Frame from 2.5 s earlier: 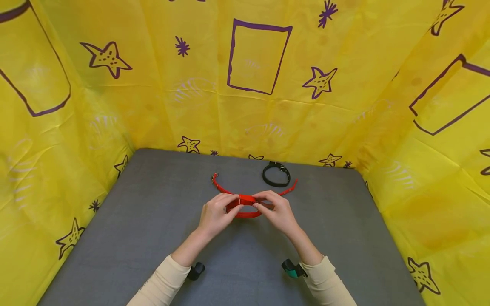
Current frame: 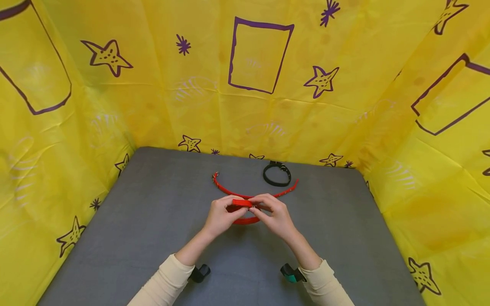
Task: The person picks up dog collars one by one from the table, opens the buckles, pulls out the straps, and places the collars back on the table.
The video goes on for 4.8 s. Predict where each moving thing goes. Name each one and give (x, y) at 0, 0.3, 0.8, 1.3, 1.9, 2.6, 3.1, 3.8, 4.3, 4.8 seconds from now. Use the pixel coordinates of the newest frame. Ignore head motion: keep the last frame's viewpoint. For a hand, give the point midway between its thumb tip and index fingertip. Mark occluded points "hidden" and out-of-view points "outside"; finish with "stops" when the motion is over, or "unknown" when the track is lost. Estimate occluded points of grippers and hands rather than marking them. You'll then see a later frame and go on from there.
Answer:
red dog collar: (247, 220) (246, 220) (247, 220) (247, 222) (247, 224) (246, 223) (248, 225) (249, 231) (249, 222) (250, 214)
left hand: (245, 208) (242, 206) (244, 207) (243, 211) (240, 208) (241, 211) (239, 209) (228, 199) (214, 191) (205, 189)
right hand: (248, 209) (250, 209) (249, 212) (248, 213) (253, 211) (248, 211) (253, 211) (269, 201) (286, 195) (293, 197)

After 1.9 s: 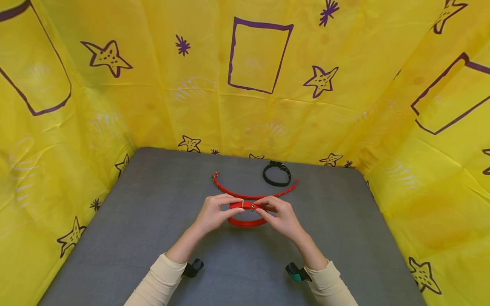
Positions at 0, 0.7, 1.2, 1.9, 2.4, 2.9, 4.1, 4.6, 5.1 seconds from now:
red dog collar: (247, 224) (246, 223) (248, 225) (249, 231) (249, 222) (250, 213) (254, 209) stops
left hand: (240, 208) (241, 211) (239, 209) (228, 199) (214, 191) (205, 189) (201, 195) stops
right hand: (253, 211) (248, 211) (253, 210) (269, 201) (285, 195) (293, 196) (297, 202) stops

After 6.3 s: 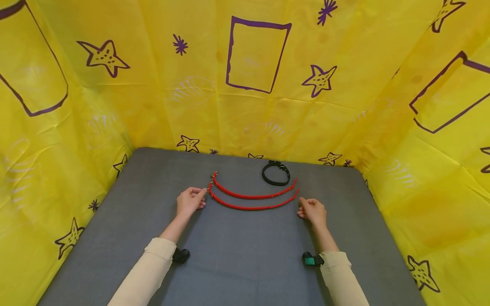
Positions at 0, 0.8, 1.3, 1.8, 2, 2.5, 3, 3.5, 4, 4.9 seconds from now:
black dog collar: (276, 173) (276, 173) (276, 173) (276, 173) (276, 173) (277, 174) (275, 174) (271, 172) (263, 174) (251, 187)
left hand: (200, 192) (229, 186) (245, 177) (257, 169) (260, 170) (263, 171) (260, 171) (253, 173) (242, 180) (232, 192)
right hand: (300, 202) (296, 192) (293, 182) (293, 175) (292, 174) (288, 173) (286, 172) (283, 172) (277, 176) (265, 189)

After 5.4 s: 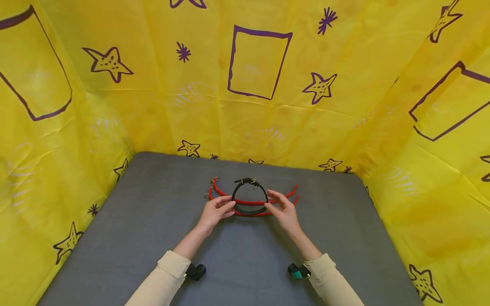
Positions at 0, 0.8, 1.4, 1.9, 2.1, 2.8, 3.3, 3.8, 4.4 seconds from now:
black dog collar: (250, 196) (251, 202) (253, 204) (252, 206) (251, 207) (252, 209) stops
left hand: (230, 202) (231, 202) (241, 198) (244, 203) (243, 205) (247, 208) stops
right hand: (264, 200) (262, 198) (263, 201) (261, 204) (259, 205) (253, 209) (252, 211) (253, 210) (255, 208)

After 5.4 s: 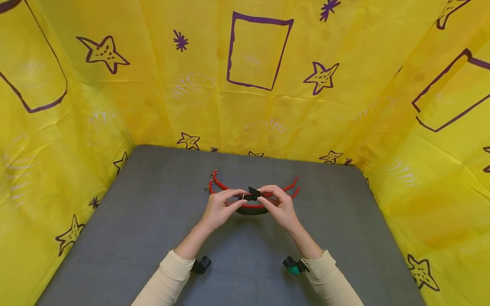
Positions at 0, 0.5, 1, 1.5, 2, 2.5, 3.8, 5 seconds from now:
right hand: (256, 198) (253, 203) (255, 201) (255, 202) (251, 204) stops

